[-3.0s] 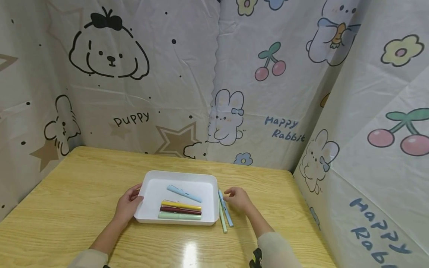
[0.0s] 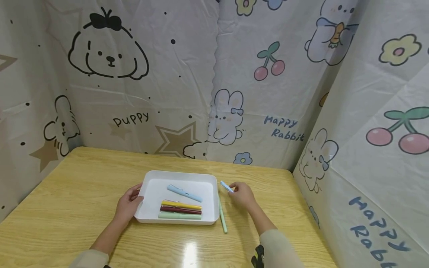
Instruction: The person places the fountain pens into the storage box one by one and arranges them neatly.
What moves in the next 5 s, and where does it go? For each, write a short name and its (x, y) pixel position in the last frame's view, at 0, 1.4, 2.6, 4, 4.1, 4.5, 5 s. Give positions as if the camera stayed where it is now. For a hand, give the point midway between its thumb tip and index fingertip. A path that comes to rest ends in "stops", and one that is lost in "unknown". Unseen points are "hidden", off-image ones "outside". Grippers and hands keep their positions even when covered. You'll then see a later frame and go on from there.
light blue fountain pen: (233, 194) (206, 181) (190, 187) (190, 189) (189, 189) (188, 193) (187, 193)
right hand: (228, 189) (201, 179) (185, 183) (185, 186) (185, 186) (183, 189) (182, 189)

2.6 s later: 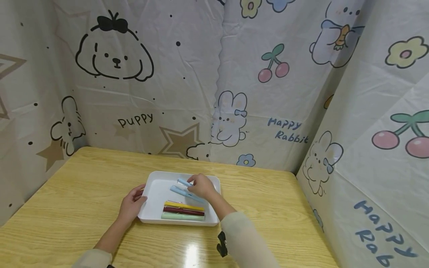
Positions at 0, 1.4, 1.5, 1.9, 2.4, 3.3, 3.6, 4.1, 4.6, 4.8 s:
light blue fountain pen: (193, 188) (193, 190) (192, 190) (191, 194) stops
right hand: (188, 184) (188, 187) (188, 187) (186, 190) (185, 190) (183, 192) (184, 192) (185, 190) (189, 186) (192, 185)

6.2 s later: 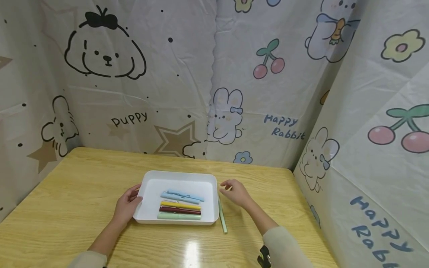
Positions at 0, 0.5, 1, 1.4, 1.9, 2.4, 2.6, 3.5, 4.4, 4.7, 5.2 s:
light green fountain pen: (222, 215) (222, 215) (222, 215) (223, 216) (229, 211) (230, 209) (230, 206) (233, 191) (221, 188) (215, 186) (206, 185)
right hand: (220, 187) (222, 195) (220, 201) (219, 202) (221, 202) (222, 201) (224, 199) (228, 185) (218, 182) (212, 181) (205, 178)

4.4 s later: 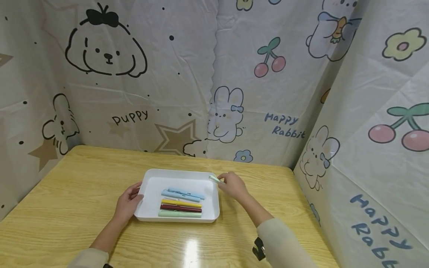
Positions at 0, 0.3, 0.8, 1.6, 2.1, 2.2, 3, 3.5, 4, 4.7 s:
light green fountain pen: (225, 185) (219, 182) (211, 179) (197, 178) (191, 182) (189, 183) (187, 185) (188, 186) (187, 187) hidden
right hand: (218, 180) (213, 179) (205, 176) (191, 177) (184, 180) (183, 180) (181, 184) stops

